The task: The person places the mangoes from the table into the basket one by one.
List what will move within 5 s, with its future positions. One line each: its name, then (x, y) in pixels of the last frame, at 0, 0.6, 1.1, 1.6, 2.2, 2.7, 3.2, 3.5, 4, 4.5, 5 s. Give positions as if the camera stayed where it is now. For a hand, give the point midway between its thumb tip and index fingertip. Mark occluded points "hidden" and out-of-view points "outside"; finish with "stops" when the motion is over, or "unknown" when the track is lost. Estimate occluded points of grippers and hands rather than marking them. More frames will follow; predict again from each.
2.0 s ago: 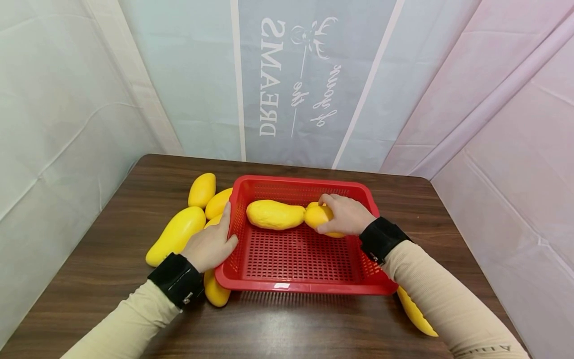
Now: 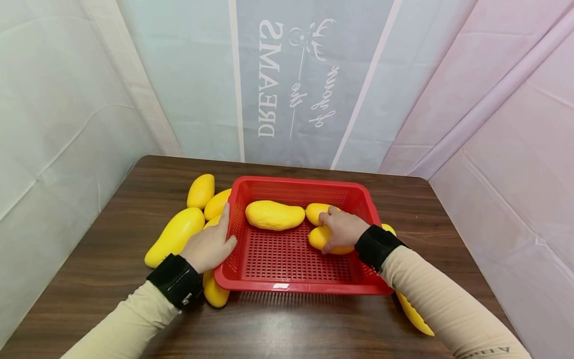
large yellow mango: (414, 302) (414, 302) (414, 302) (414, 302) (414, 302) (414, 302) (420, 294) (424, 288) (428, 257) (418, 228) (402, 212)
right hand: (326, 242) (326, 225) (347, 211) (378, 213) (403, 238) (409, 257) (411, 265) (413, 267) (427, 245) (414, 221) (401, 208)

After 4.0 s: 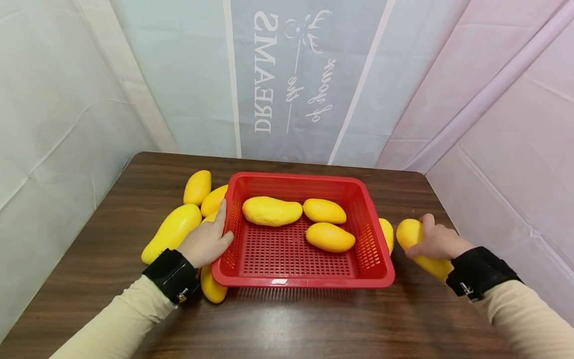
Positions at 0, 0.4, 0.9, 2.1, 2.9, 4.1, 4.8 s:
large yellow mango: (425, 250) (416, 222) (400, 205) (331, 198) (309, 205) (277, 233) (271, 236)
right hand: (424, 239) (411, 215) (399, 202) (326, 192) (305, 201) (272, 233) (265, 237)

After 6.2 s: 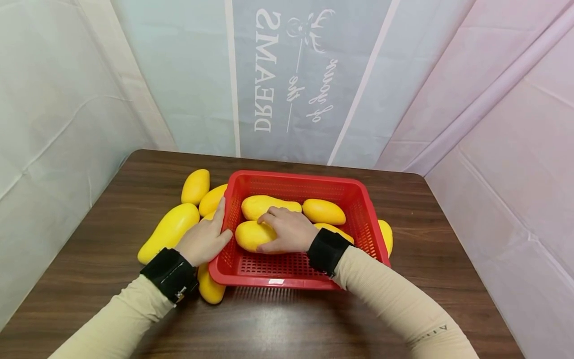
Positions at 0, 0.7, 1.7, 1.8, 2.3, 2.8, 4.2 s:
right hand: (261, 238) (290, 221) (375, 194) (380, 197) (386, 211) (386, 222) (389, 223)

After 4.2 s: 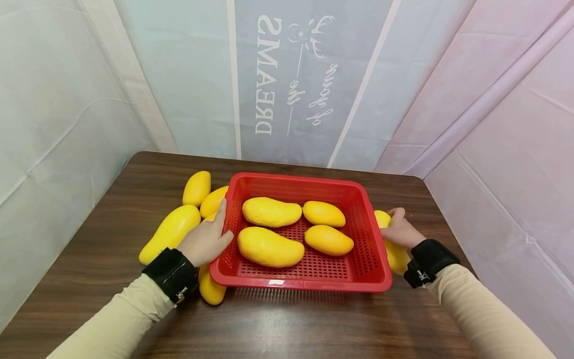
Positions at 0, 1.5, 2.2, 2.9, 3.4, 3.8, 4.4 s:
large yellow mango: (393, 242) (397, 224) (393, 205) (378, 199) (358, 211) (349, 222) (337, 243)
right hand: (388, 225) (395, 206) (392, 189) (375, 178) (352, 192) (341, 205) (326, 233)

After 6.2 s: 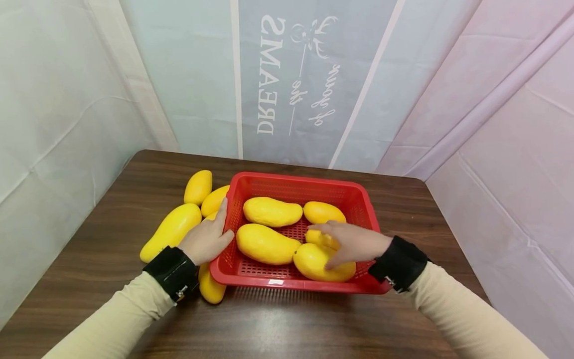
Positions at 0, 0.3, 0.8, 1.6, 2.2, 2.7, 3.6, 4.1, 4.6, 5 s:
left hand: (231, 215) (231, 215) (231, 215) (231, 215) (231, 215) (232, 215) (231, 212) (191, 213) (182, 219) (180, 224)
right hand: (322, 250) (344, 221) (365, 213) (372, 210) stops

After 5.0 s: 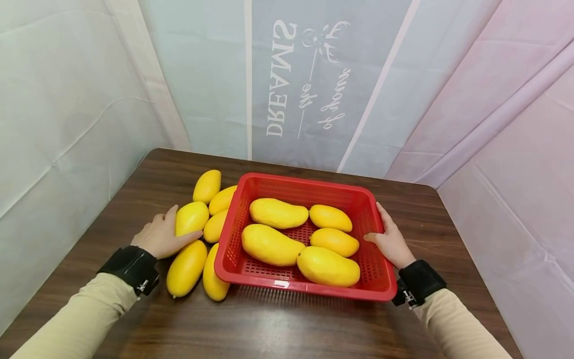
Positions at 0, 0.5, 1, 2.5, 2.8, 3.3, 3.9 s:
large yellow mango: (181, 227) (182, 227) (181, 225) (205, 196) (222, 190) (248, 183) (272, 186)
left hand: (188, 221) (188, 222) (187, 221) (213, 188) (229, 185) (254, 180) (279, 184)

